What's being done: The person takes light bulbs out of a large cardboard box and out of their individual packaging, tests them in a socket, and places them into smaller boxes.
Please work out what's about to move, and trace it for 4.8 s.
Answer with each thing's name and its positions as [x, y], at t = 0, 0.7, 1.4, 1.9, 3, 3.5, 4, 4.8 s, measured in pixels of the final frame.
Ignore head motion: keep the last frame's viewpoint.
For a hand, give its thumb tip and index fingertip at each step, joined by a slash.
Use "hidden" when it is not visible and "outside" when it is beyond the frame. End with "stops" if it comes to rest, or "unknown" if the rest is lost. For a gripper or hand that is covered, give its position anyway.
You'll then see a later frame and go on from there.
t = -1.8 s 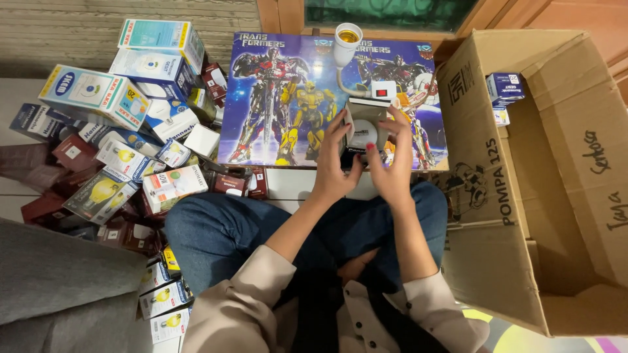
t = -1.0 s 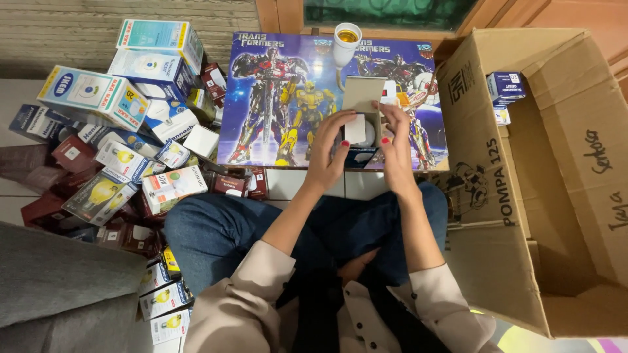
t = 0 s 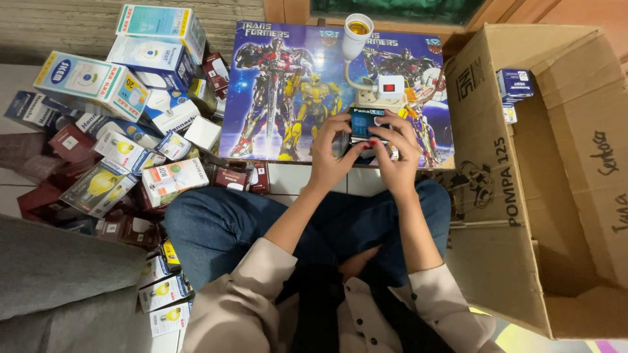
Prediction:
dark blue PanaLED bulb box: [365, 132] [365, 134] [358, 141] [352, 146] [352, 145] [351, 141] [358, 145] [361, 150]
left hand: [368, 143]/[351, 132] [360, 142]/[367, 133] [356, 142]/[344, 114] [336, 130]/[339, 109] [334, 134]/[338, 105] [344, 133]/[337, 118] [351, 144]/[341, 115] [358, 154]/[357, 119]
right hand: [369, 137]/[368, 129] [369, 141]/[366, 133] [358, 150]/[383, 114] [369, 139]/[368, 115] [357, 145]/[368, 121] [372, 136]/[369, 121] [370, 138]/[369, 125] [373, 135]/[376, 128]

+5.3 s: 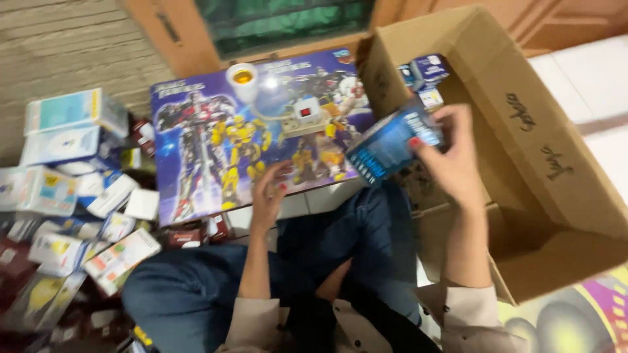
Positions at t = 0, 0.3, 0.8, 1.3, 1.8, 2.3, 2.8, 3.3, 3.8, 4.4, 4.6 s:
dark blue PanaLED bulb box: [394, 143] [504, 92] [487, 83] [466, 74] [471, 68] [468, 69] [476, 72] [464, 81] [475, 65] [473, 55] [471, 53]
left hand: [289, 183]/[287, 161] [309, 172]/[310, 158] [481, 236]/[489, 207] [475, 223]/[475, 215] [460, 216]/[464, 224] [463, 228]/[460, 233] [500, 62]/[471, 84] [424, 92]/[446, 74] [430, 86]/[436, 86] [423, 85]/[432, 77] [421, 86]/[429, 76]
right hand: [410, 143]/[435, 119] [510, 101]/[553, 64] [477, 98]/[505, 66] [458, 85]/[483, 64] [456, 87]/[482, 60] [454, 86]/[476, 62] [454, 86]/[476, 76] [444, 105]/[466, 75] [456, 82]/[483, 60] [452, 71]/[478, 47] [451, 68]/[471, 54]

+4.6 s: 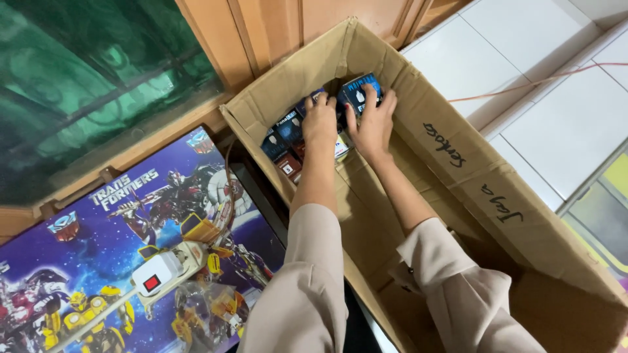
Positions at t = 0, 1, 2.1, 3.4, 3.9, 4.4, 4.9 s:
dark blue PanaLED bulb box: [360, 94] [341, 89] [329, 91] [340, 94] stops
left hand: [327, 116]/[333, 100] [324, 120]/[327, 104] [321, 127]/[326, 104] [343, 120]/[337, 118] [462, 331]/[440, 308] [398, 341]/[396, 342] outside/[398, 349]
right hand: [346, 106]/[364, 86] [324, 115]/[339, 83] [322, 114]/[328, 84] [326, 169]/[338, 146] [340, 176]/[361, 138] [429, 138]/[426, 136] [453, 122]/[452, 108]

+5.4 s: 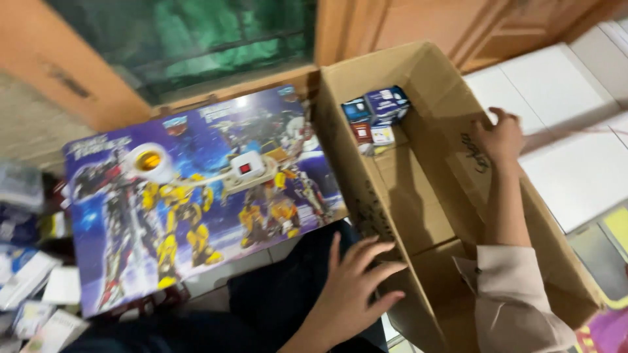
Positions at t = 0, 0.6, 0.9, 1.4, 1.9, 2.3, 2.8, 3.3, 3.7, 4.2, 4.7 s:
Lumment box with yellow bulb picture: hidden outside outside outside outside outside outside outside [129, 263] [184, 234] [196, 234]
left hand: [402, 295]/[403, 269] outside outside outside outside outside outside outside [111, 277]/[113, 278] [161, 240]/[154, 209] [180, 233]/[159, 206]
right hand: [477, 123]/[491, 112] [195, 178]/[150, 149] outside/[94, 346] [225, 346]/[215, 334] [236, 335]/[228, 324] [238, 330]/[231, 320] [235, 331]/[227, 322] [231, 336]/[222, 325] [191, 293]/[197, 244] [185, 222]/[191, 188] [205, 234]/[203, 186]

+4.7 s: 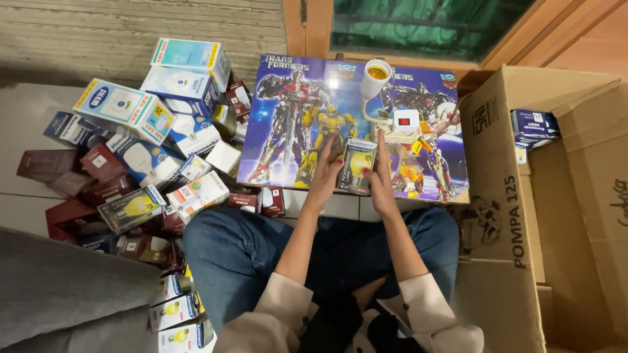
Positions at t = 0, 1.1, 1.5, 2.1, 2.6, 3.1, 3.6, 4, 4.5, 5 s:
Lumment box with yellow bulb picture: [357, 166] [365, 155] [363, 155] [363, 154] [362, 154] [357, 152] [360, 157] [366, 161] [371, 162] [373, 165]
left hand: [344, 159]/[338, 130] [352, 164]/[349, 138] [357, 167]/[334, 131] [353, 159]/[347, 144] [353, 160]/[345, 144] [354, 162]/[342, 138] [359, 167]/[346, 139] [374, 185]/[359, 142] stops
right hand: [362, 170]/[381, 130] [376, 162]/[379, 143] [376, 163]/[375, 146] [370, 163]/[376, 141] [370, 163]/[374, 142] [378, 157]/[381, 137] [372, 166]/[376, 141] [384, 169]/[376, 145] [396, 156]/[388, 143] [378, 174]/[365, 157]

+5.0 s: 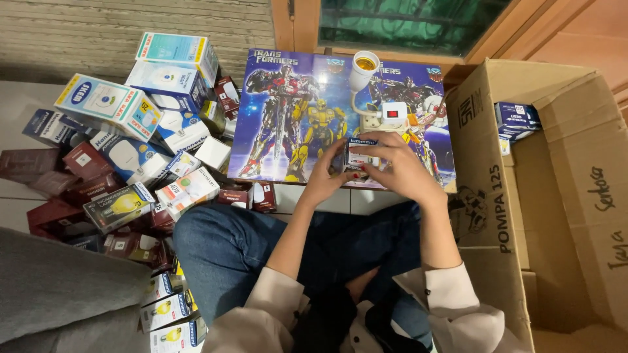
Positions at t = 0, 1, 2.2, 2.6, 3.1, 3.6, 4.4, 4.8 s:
Lumment box with yellow bulb picture: [361, 159] [360, 156] [362, 154] [363, 155] [356, 158] [365, 159] [349, 150] [350, 147]
left hand: [361, 176]/[347, 140] [362, 175]/[349, 139] [352, 167]/[369, 139] [358, 173]/[355, 141] [359, 178]/[350, 150] [363, 177]/[353, 142] [360, 171]/[341, 124] [351, 173]/[338, 125]
right hand: [366, 168]/[352, 151] [374, 135]/[372, 122] [390, 149]/[369, 140] [369, 162]/[378, 141] [354, 170]/[377, 147] [364, 175]/[373, 147] [415, 158]/[388, 139] [404, 148]/[380, 150]

